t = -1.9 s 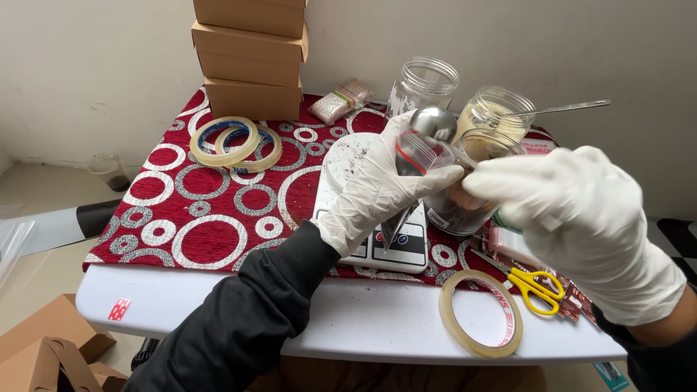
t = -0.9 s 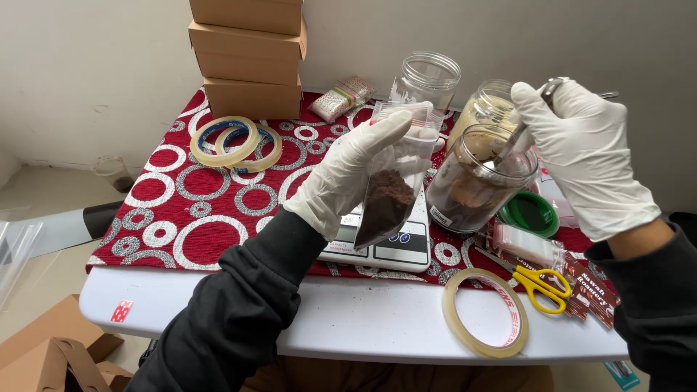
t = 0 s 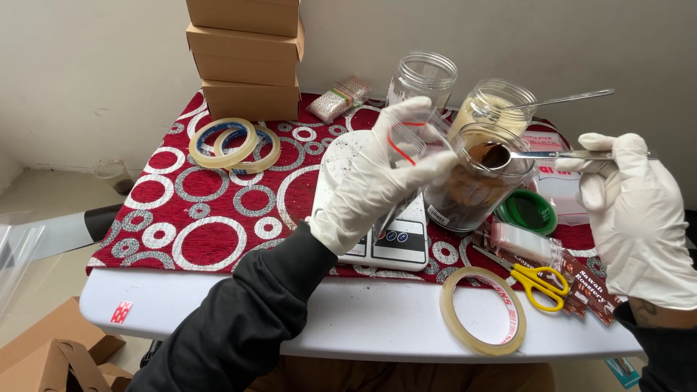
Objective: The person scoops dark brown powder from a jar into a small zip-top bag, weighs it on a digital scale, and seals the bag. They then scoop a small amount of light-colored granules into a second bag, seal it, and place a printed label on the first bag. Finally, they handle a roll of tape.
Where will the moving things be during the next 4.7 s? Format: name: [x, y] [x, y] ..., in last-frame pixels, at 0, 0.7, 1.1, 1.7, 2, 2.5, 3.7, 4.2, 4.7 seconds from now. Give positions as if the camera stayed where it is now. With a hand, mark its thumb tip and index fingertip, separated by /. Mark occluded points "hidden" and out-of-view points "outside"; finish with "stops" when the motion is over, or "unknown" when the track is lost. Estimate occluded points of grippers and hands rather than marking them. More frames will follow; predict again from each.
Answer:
zip-top bag of brown powder: [408, 169] [412, 168] [401, 169] [394, 191] [379, 168] [382, 150] [435, 161] [419, 185] [344, 92]
metal measuring scoop: [561, 156] [533, 133] [462, 183] [519, 148] [522, 152] [522, 161] stops
left hand: [450, 159]/[429, 107] [456, 180]/[442, 116] [441, 171]/[428, 115] [403, 147]/[421, 126] [381, 117]/[429, 121] [387, 90]/[445, 87] [413, 208]/[415, 194] [409, 211]/[422, 195] [339, 115]/[344, 100]
right hand: [634, 133]/[586, 144] [616, 104]/[561, 122] [501, 216]/[466, 204] [542, 117]/[525, 131] [571, 117]/[566, 115] [383, 201]/[358, 156] [440, 167]/[434, 141] [428, 173]/[413, 168] [370, 229]/[373, 172]

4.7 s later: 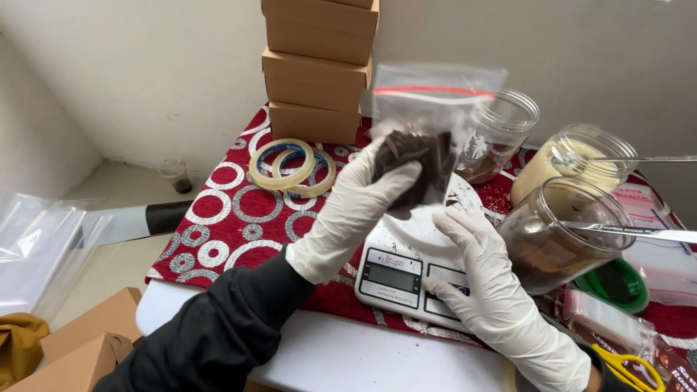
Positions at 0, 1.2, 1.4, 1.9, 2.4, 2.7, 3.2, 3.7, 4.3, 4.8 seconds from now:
zip-top bag of brown powder: [423, 139] [467, 186] [470, 188] [460, 198] [468, 217] [484, 204] [509, 196] [501, 201] [446, 161] [423, 216]
left hand: [415, 165]/[420, 147] [465, 239]/[473, 185] [445, 237]/[452, 210] [444, 213]/[457, 189] [442, 203]/[451, 198] [454, 222]/[462, 204] [458, 238]/[464, 214] [453, 232]/[463, 210] [364, 135]/[378, 138] [371, 146]/[383, 151]
right hand: [427, 281]/[438, 221] [462, 246]/[467, 213] [461, 250]/[468, 222] [460, 251]/[466, 222] [458, 255]/[456, 230] [458, 254]/[469, 215] [472, 247]/[482, 213] [474, 255]/[498, 191] [478, 127]/[470, 120] [431, 268]/[428, 245]

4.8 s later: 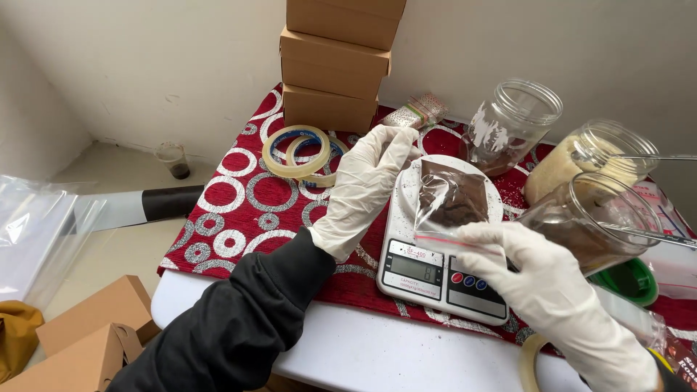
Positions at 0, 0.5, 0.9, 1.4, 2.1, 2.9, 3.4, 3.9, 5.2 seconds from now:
zip-top bag of brown powder: [453, 207] [458, 207] [458, 207] [458, 207] [462, 202] [475, 202] [485, 209] [484, 209] [496, 223]
metal measuring scoop: [643, 233] [643, 233] [643, 233] [643, 233] [643, 233] [643, 233] [625, 211] [657, 221] [617, 252]
left hand: [408, 134]/[416, 139] [409, 139]/[416, 144] [409, 140]/[417, 141] [412, 141]/[420, 144] [471, 241]/[459, 220] [487, 218]/[456, 225] [470, 203]/[463, 201] [478, 215]/[466, 220] [502, 206]/[488, 216]
right hand: [462, 260]/[457, 236] [513, 228]/[505, 191] [510, 231]/[503, 195] [459, 284]/[461, 224] [482, 230]/[485, 209] [594, 245]/[590, 223] [654, 187]/[629, 196] outside/[651, 203] outside/[657, 248]

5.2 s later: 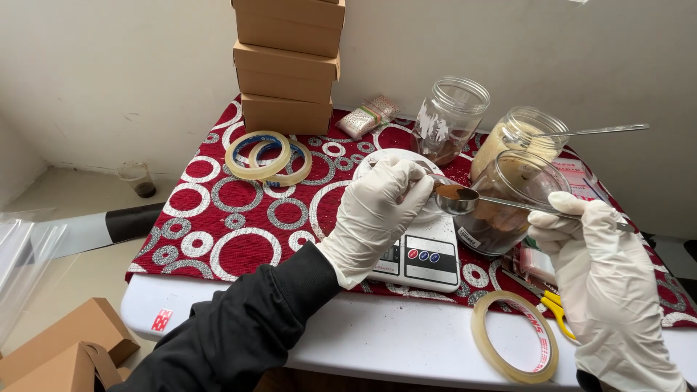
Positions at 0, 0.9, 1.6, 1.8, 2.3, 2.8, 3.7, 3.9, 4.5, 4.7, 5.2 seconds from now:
zip-top bag of brown powder: [427, 191] [421, 193] [415, 191] [416, 190] [416, 191] [416, 190] [410, 193] [411, 194] [426, 217] [426, 248] [432, 258]
metal measuring scoop: [528, 207] [486, 226] [569, 195] [565, 195] [559, 197] [563, 192] stops
left hand: [431, 177]/[421, 187] [416, 168]/[425, 168] [433, 231]/[418, 211] [434, 231]/[417, 207] [435, 231]/[419, 209] [436, 230]/[428, 202] [358, 216]/[389, 192] [388, 248]/[395, 210] [427, 188]/[439, 174] [430, 209]/[446, 206] [440, 232]/[451, 220]
right hand: [602, 207]/[560, 202] [515, 256]/[504, 244] [635, 201]/[601, 198] [619, 196]/[592, 192] [598, 191]/[573, 187] [583, 206]/[589, 187] [454, 242]/[447, 209] [447, 211]/[449, 207] [478, 168]/[477, 175] [473, 212]/[469, 213] [468, 238]/[460, 229]

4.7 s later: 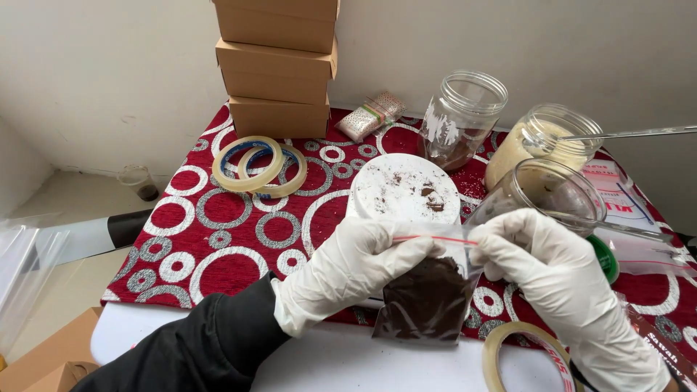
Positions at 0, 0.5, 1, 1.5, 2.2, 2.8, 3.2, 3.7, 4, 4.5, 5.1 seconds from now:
zip-top bag of brown powder: [427, 285] [433, 301] [429, 306] [430, 307] [433, 299] [440, 302] [440, 306] [439, 306] [436, 307] [436, 311] [435, 312]
left hand: [429, 244]/[451, 237] [441, 273]/[456, 255] [447, 271]/[463, 255] [450, 272]/[466, 257] [441, 261]/[455, 256] [440, 263]/[449, 268] [452, 277]/[469, 262] [449, 274]/[455, 265] [451, 274]/[465, 266] [457, 285]/[468, 264] [454, 281]/[456, 273]
right hand: [485, 240]/[480, 240] [478, 272]/[468, 260] [474, 270]/[465, 267] [470, 274]/[466, 272] [482, 268]/[476, 265] [476, 286]/[465, 266] [475, 280]/[473, 274] [481, 274]/[476, 276] [475, 275]/[469, 272] [475, 276]/[469, 272] [469, 286]/[467, 275]

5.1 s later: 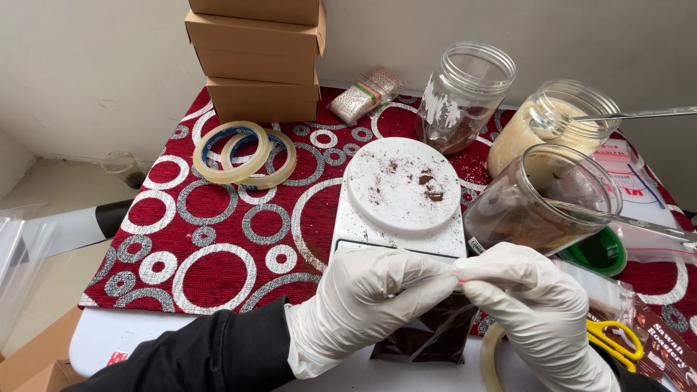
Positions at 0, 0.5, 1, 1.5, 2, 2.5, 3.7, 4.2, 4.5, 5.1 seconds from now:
zip-top bag of brown powder: [429, 317] [430, 318] [431, 310] [439, 293] [441, 293] [446, 330] [365, 371] [369, 370] [364, 375] [373, 371]
left hand: [450, 285]/[453, 277] [450, 288]/[456, 274] [443, 272]/[448, 266] [430, 251]/[438, 262] [432, 254]/[447, 245] [420, 288]/[426, 296] [333, 367]/[314, 367] [328, 364]/[313, 324] [323, 358]/[301, 377] [324, 362]/[305, 374]
right hand: [467, 284]/[465, 272] [468, 284]/[475, 285] [474, 268]/[465, 260] [491, 256]/[478, 255] [507, 248]/[491, 250] outside/[415, 281] outside/[364, 344] outside/[401, 318] outside/[396, 322] outside/[323, 356]

